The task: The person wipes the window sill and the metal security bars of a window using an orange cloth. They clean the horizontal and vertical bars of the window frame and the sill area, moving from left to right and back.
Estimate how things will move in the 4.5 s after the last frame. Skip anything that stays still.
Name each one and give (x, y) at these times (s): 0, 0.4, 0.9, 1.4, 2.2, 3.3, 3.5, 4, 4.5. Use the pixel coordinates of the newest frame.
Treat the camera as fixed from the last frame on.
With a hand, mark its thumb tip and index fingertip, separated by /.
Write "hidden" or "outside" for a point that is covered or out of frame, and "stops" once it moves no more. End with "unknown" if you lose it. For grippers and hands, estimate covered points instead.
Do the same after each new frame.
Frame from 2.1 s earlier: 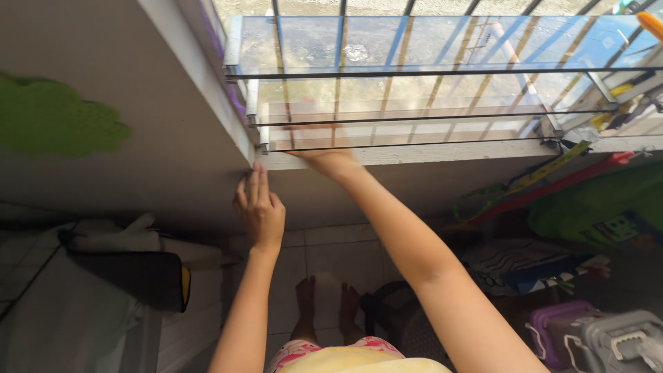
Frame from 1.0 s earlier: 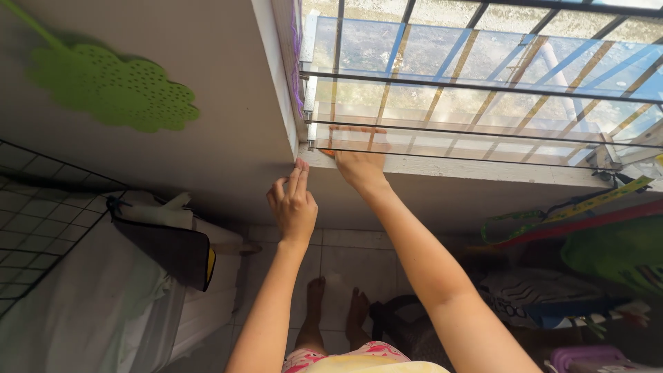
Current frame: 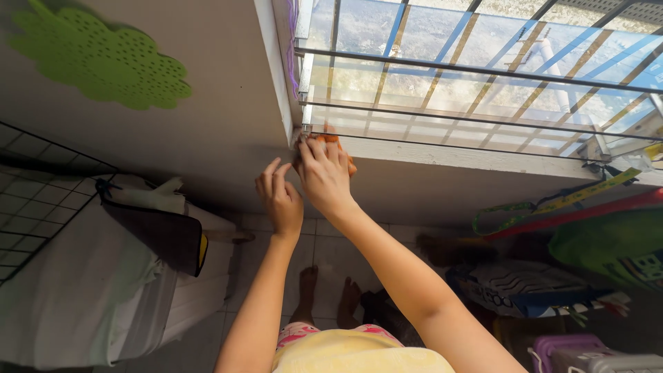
orange cloth: (331, 148) (334, 156) (401, 161) (357, 151) (504, 183) (528, 184) (513, 191) (529, 188) (481, 184)
left hand: (282, 182)/(287, 166) (286, 177)/(288, 153) (294, 177)/(303, 157) (315, 174)/(322, 155) (419, 188)/(437, 166) (416, 187)/(437, 166) (416, 188)/(437, 167) (415, 190)/(438, 167) (375, 184)/(388, 167)
right hand: (302, 167)/(302, 143) (302, 170)/(301, 143) (392, 162)/(400, 141) (323, 153)/(326, 129) (513, 177)/(527, 166) (544, 182)/(567, 178) (550, 186)/(547, 184) (550, 183)/(566, 174) (507, 183)/(512, 164)

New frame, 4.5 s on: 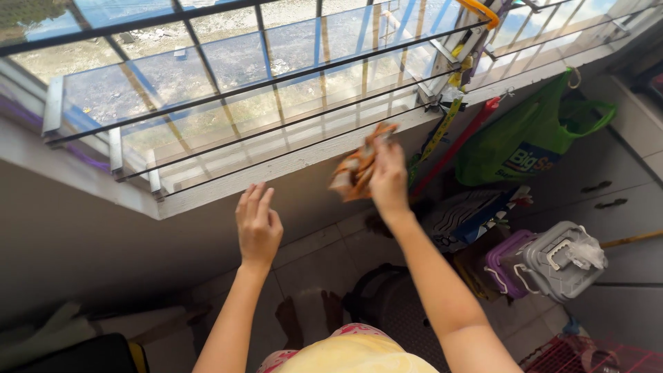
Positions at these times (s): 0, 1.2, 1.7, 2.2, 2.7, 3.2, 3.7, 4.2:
orange cloth: (360, 166) (266, 200) (243, 174) (416, 134) (296, 176) (188, 185) (332, 147) (182, 221)
left hand: (268, 209)/(270, 189) (170, 237)/(164, 217) (188, 231)/(185, 211) (211, 218)/(212, 202) (186, 220)/(185, 204) (156, 232)/(153, 212) (118, 195)/(108, 181) (99, 181)/(99, 152)
right hand: (379, 157)/(375, 139) (257, 212)/(242, 206) (251, 185)/(228, 167) (420, 128)/(419, 113) (298, 185)/(290, 172) (203, 204)/(179, 184) (329, 161)/(321, 144) (177, 182)/(168, 177)

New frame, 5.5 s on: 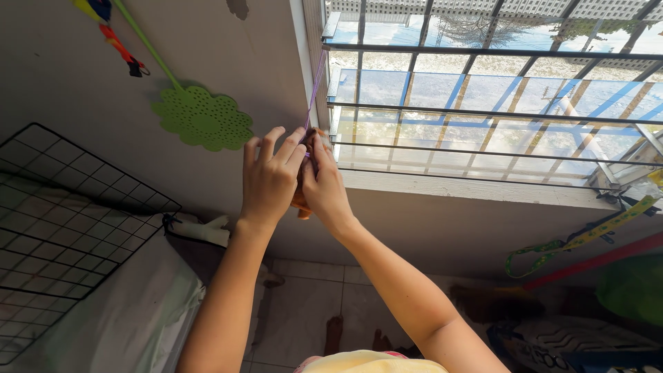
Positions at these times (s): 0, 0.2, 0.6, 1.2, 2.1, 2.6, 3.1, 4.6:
orange cloth: (302, 186) (306, 170) (309, 180) (295, 80) (316, 101) (319, 168) (315, 176) (329, 203)
purple cord: (314, 98) (311, 94) (312, 95) (303, 90) (307, 92) (314, 104) (318, 102) (317, 99)
left hand: (299, 152)/(300, 144) (293, 152)/(295, 143) (295, 155)/(297, 146) (296, 139)/(298, 132) (306, 131)/(300, 127) (304, 155)/(308, 145) (305, 158)/(309, 153) (310, 161)/(314, 152)
right hand: (306, 157)/(316, 129) (309, 135)/(315, 104) (311, 146)/(317, 100) (290, 108)/(305, 47) (277, 150)/(280, 122) (294, 197)/(310, 161) (297, 177)/(314, 144) (334, 207)/(327, 184)

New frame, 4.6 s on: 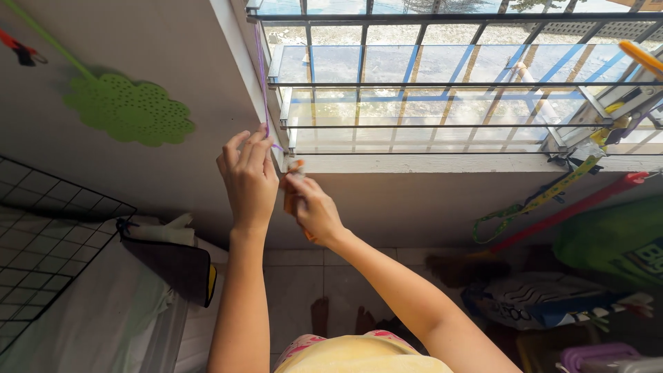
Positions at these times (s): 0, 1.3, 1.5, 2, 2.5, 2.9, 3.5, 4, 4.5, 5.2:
orange cloth: (295, 192) (295, 187) (301, 202) (312, 174) (404, 191) (522, 205) (522, 200) (581, 155) (601, 154) (582, 163)
purple cord: (263, 83) (271, 74) (270, 72) (285, 98) stops
left hand: (267, 151)/(270, 141) (267, 153)/(272, 123) (267, 154)/(269, 122) (279, 166)/(278, 140) (338, 192)/(347, 180) (406, 194)/(422, 174) (402, 194)/(427, 172) (399, 194)/(424, 171) (398, 195)/(423, 173) (493, 183)/(520, 167)
right hand: (301, 196)/(291, 173) (287, 142)/(286, 144) (294, 171)/(290, 162) (300, 180)/(289, 165) (404, 178)/(405, 168) (535, 189)/(540, 175) (552, 178)/(559, 164) (629, 120)/(634, 119) (634, 128)/(648, 125) (623, 124)/(634, 128)

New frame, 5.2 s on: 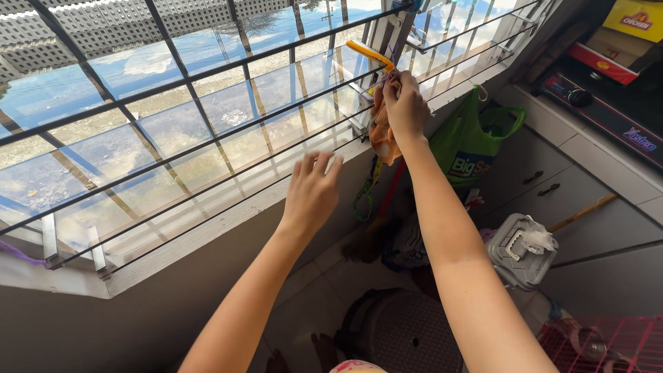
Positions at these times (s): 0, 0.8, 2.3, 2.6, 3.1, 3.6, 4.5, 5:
orange cloth: (382, 122) (381, 118) (409, 106) (395, 89) (392, 75) (386, 76) (396, 82) (387, 63)
pale lilac string: hidden hidden (384, 92) (376, 86) (377, 83) (373, 83) (377, 88) (372, 93)
left hand: (325, 179)/(335, 155) (320, 151)/(327, 121) (382, 122)/(385, 107) (384, 119)/(388, 104) (373, 120)/(383, 105) (372, 119)/(379, 107) (375, 118)/(379, 111) (374, 125)/(375, 117)
right hand: (388, 82)/(397, 81) (387, 84)/(397, 81) (396, 55)/(402, 53) (373, 43)/(396, 37) (382, 32)/(398, 38) (380, 9)/(400, 22) (386, 23)/(392, 24) (387, 32)/(389, 15)

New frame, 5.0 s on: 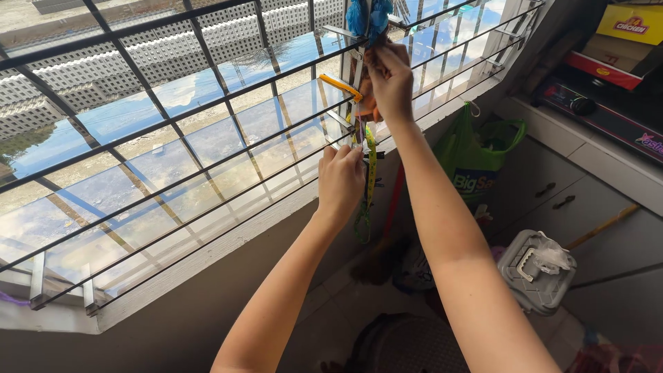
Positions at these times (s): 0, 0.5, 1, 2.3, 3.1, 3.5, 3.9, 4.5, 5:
orange cloth: (371, 95) (363, 95) (375, 112) (361, 129) (415, 205) (420, 250) (420, 249) (412, 241) (435, 226)
pale lilac string: (358, 124) (357, 121) (360, 124) (376, 129) (377, 138) (366, 136) stops
left hand: (360, 157)/(361, 149) (360, 156)/(360, 147) (362, 159)/(362, 155) (387, 176)/(388, 160) (390, 191)/(390, 183) (400, 223)/(395, 202) (417, 268)/(426, 221) (410, 247)/(419, 211) (432, 235)/(442, 200)
right hand: (368, 67)/(369, 51) (361, 82)/(356, 73) (382, 95)/(378, 78) (362, 104)/(363, 97) (392, 173)/(397, 173) (421, 223)/(419, 214) (421, 247)/(423, 227) (459, 273)/(461, 261) (528, 289)/(552, 265)

